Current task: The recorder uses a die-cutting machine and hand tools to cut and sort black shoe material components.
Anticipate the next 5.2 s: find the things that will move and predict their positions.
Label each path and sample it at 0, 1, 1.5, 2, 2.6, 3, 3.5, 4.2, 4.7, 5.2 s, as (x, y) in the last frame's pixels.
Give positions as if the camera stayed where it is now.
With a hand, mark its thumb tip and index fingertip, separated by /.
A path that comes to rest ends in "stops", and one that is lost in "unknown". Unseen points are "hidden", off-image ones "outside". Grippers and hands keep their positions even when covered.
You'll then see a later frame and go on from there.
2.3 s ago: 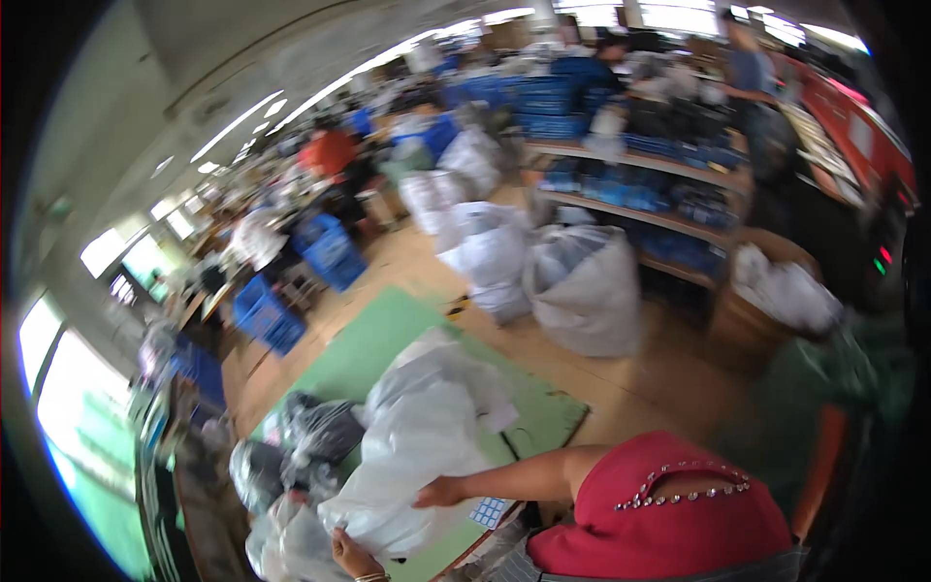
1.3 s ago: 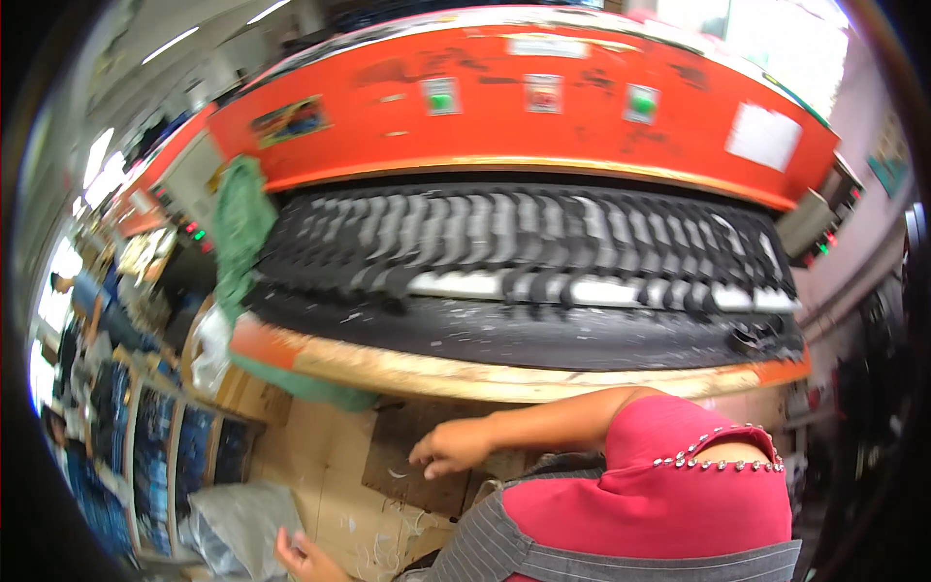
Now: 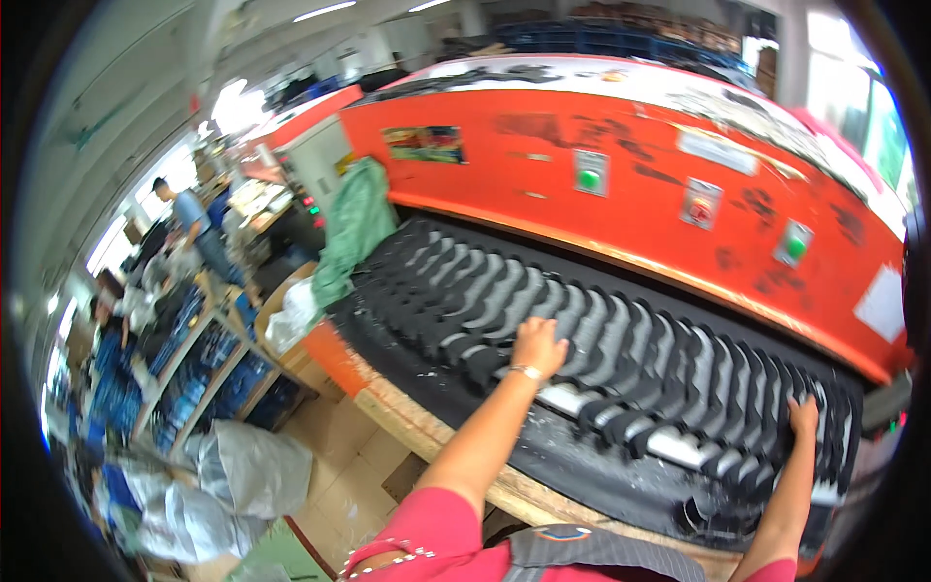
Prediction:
black fabric sheet with cut-out edge: (596, 346) (552, 347) (592, 358) (664, 371) (672, 384) (677, 375) (670, 372) (658, 374) stops
left hand: (564, 342)/(552, 321) (569, 315)/(568, 313) (574, 379)/(562, 356) (558, 289)/(559, 285) (567, 267)/(566, 275) (565, 255)/(569, 280) (567, 264)/(568, 283) (586, 276)/(587, 295) stops
right hand: (789, 401)/(810, 395) (819, 414)/(820, 403) (789, 445)/(800, 433) (790, 364)/(800, 378) (789, 343)/(783, 352) (788, 339)/(781, 343) (783, 339)/(778, 343) (766, 354)/(770, 371) (750, 364)/(750, 367) (744, 356)/(747, 372)

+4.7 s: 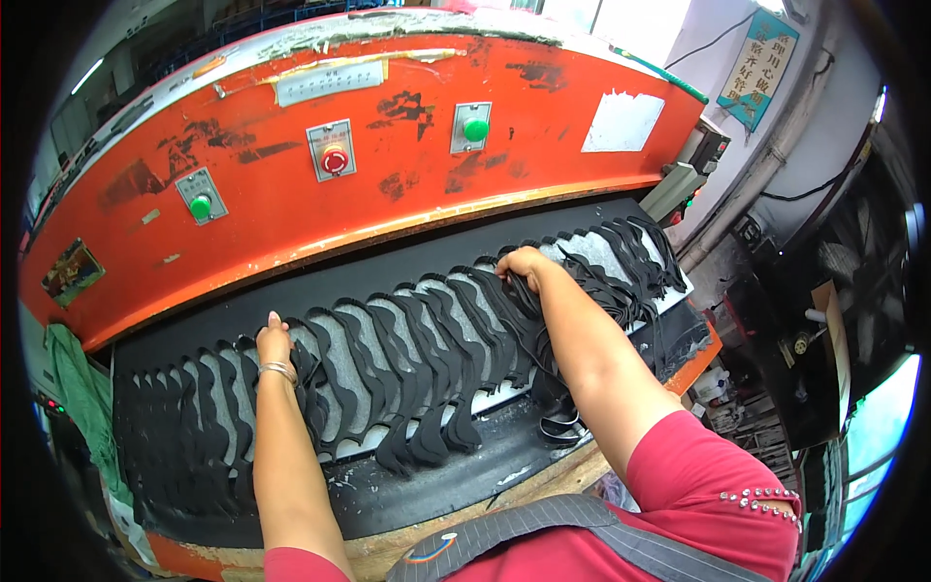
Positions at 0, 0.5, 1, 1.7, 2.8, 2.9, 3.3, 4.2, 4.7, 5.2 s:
black fabric sheet with cut-out edge: (407, 342) (412, 341) (404, 344) (479, 356) (500, 328) (512, 320) (448, 351) (407, 366) (433, 352) (527, 321)
left hand: (271, 308)/(286, 324) (270, 305)/(284, 322) (268, 311)/(282, 327) (225, 435)/(236, 447) (314, 417)/(288, 403) (306, 420)/(290, 408) (249, 401)/(257, 413) (281, 334)/(293, 342) (303, 349)/(306, 367) (245, 373)/(255, 391)
right hand: (494, 269)/(497, 271) (483, 267)/(496, 276) (488, 293)/(494, 290) (525, 403)/(523, 379) (638, 271)/(643, 266) (638, 277)/(645, 272) (638, 235)/(649, 250) (634, 219)/(626, 230) (632, 226)/(636, 237) (640, 266)/(639, 282)

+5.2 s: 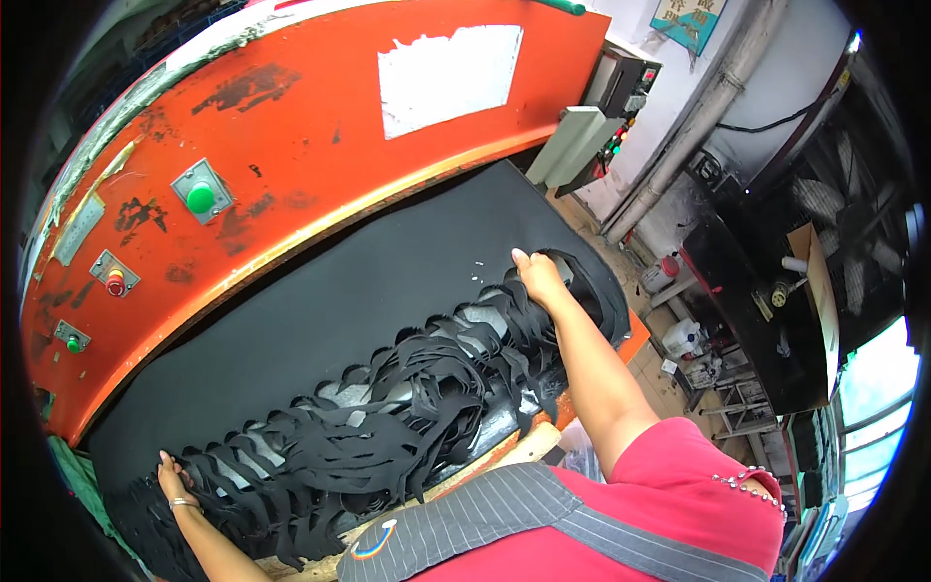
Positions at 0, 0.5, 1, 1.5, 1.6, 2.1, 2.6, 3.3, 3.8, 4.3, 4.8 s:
black fabric sheet with cut-out edge: (364, 356) (367, 384) (349, 390) (313, 395) (312, 395) (306, 405) (322, 411) (326, 420) (310, 426) (264, 462) (360, 345)
curved metal cutting die: hidden hidden hidden hidden hidden hidden hidden hidden hidden (536, 485) (265, 454)
left hand: (157, 448)/(170, 461) (176, 479)/(190, 492) (176, 468)/(188, 466) (173, 453)/(187, 463) (176, 454)/(191, 465) (181, 474)/(199, 487) (196, 489)/(204, 502) (214, 491)/(201, 495) (230, 544)/(217, 550) (195, 550)/(189, 551) (200, 547)/(169, 535)
right hand: (515, 251)/(525, 267) (562, 237)/(549, 237) (545, 237)/(538, 237) (520, 228)/(522, 240) (522, 230)/(522, 242) (541, 256)/(551, 269) (547, 261)/(565, 279) (552, 268)/(565, 265) (441, 467)/(433, 451) (574, 499)/(576, 484) (282, 512)/(283, 496)

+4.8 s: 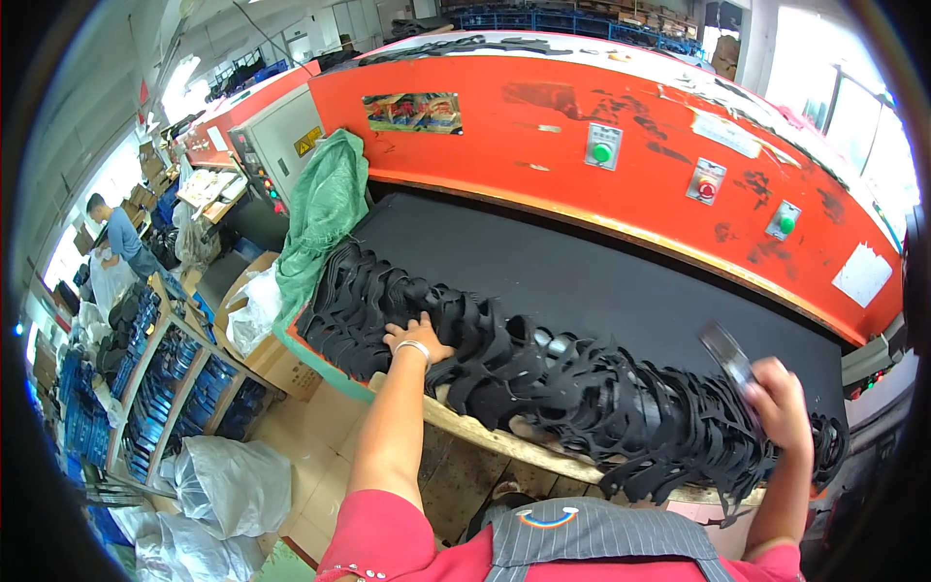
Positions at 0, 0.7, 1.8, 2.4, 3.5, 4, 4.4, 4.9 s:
curved metal cutting die: (730, 361) (656, 312) (621, 338) (545, 287) (351, 380) (290, 262) (485, 322) (458, 344)
flat white wax slab: hidden hidden hidden (857, 177) (376, 299) (524, 193) hidden hidden
left hand: (447, 354)/(416, 315) (434, 280)/(424, 256) (613, 356)/(615, 321) (535, 276)/(581, 281) (314, 356)/(368, 357) (283, 275)/(303, 265) (456, 321)/(463, 292) (386, 262)/(389, 242)
right hand: (746, 393)/(752, 386) (734, 376)/(755, 357) (801, 137)/(826, 132) (865, 209)/(862, 199) (411, 288)/(415, 297) (571, 195)/(576, 192) (699, 81)/(710, 74) (479, 349)/(465, 315)

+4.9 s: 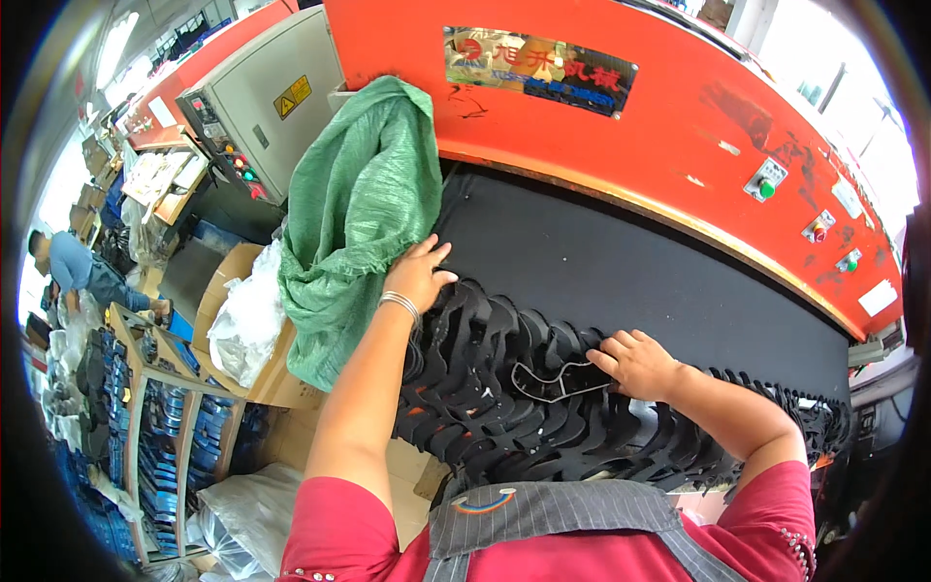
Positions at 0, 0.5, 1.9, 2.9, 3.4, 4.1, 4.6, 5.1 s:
curved metal cutting die: (564, 378) (606, 255) hidden hidden hidden (564, 248) (490, 224) (502, 229)
left hand: (448, 279)/(445, 248) (450, 327)/(442, 319) outside outside outside (346, 465)/(332, 454) (428, 274)/(436, 254) (447, 263)/(457, 238)
right hand: (612, 393)/(594, 357) (611, 304)/(632, 260) (568, 227)/(579, 215) (558, 196)/(569, 173) (606, 239)/(605, 211) (571, 318)/(579, 279) (464, 276)/(484, 244) (480, 291)/(479, 266)

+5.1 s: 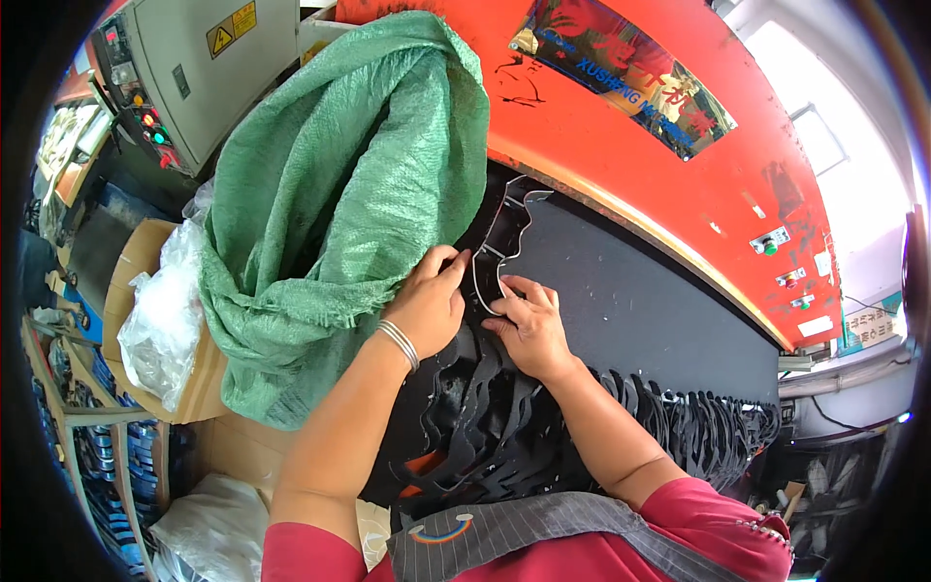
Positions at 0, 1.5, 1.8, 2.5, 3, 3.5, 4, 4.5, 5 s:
black fabric sheet with cut-out edge: (611, 364) (611, 364) (611, 364) (611, 364) (601, 302) (593, 330) (587, 366) stops
curved metal cutting die: (505, 240) (467, 196) (467, 196) (467, 196) (467, 196) (467, 196) (475, 224) (466, 231) (438, 223)
left hand: (453, 292)/(466, 258) (525, 248)/(503, 212) (706, 307)/(700, 286) (654, 291)/(637, 293) (611, 344)/(588, 346) (606, 434)/(579, 429) (455, 319)/(464, 302) (449, 317)/(451, 311) (421, 307)/(427, 305)
right hand: (488, 326)/(492, 297) (726, 272)/(744, 231) (810, 291)/(815, 286) (813, 288)/(816, 296) (755, 259)/(768, 247) (566, 318)/(562, 299) (473, 321)/(474, 311) (473, 343)/(464, 327) (440, 329)/(439, 321)

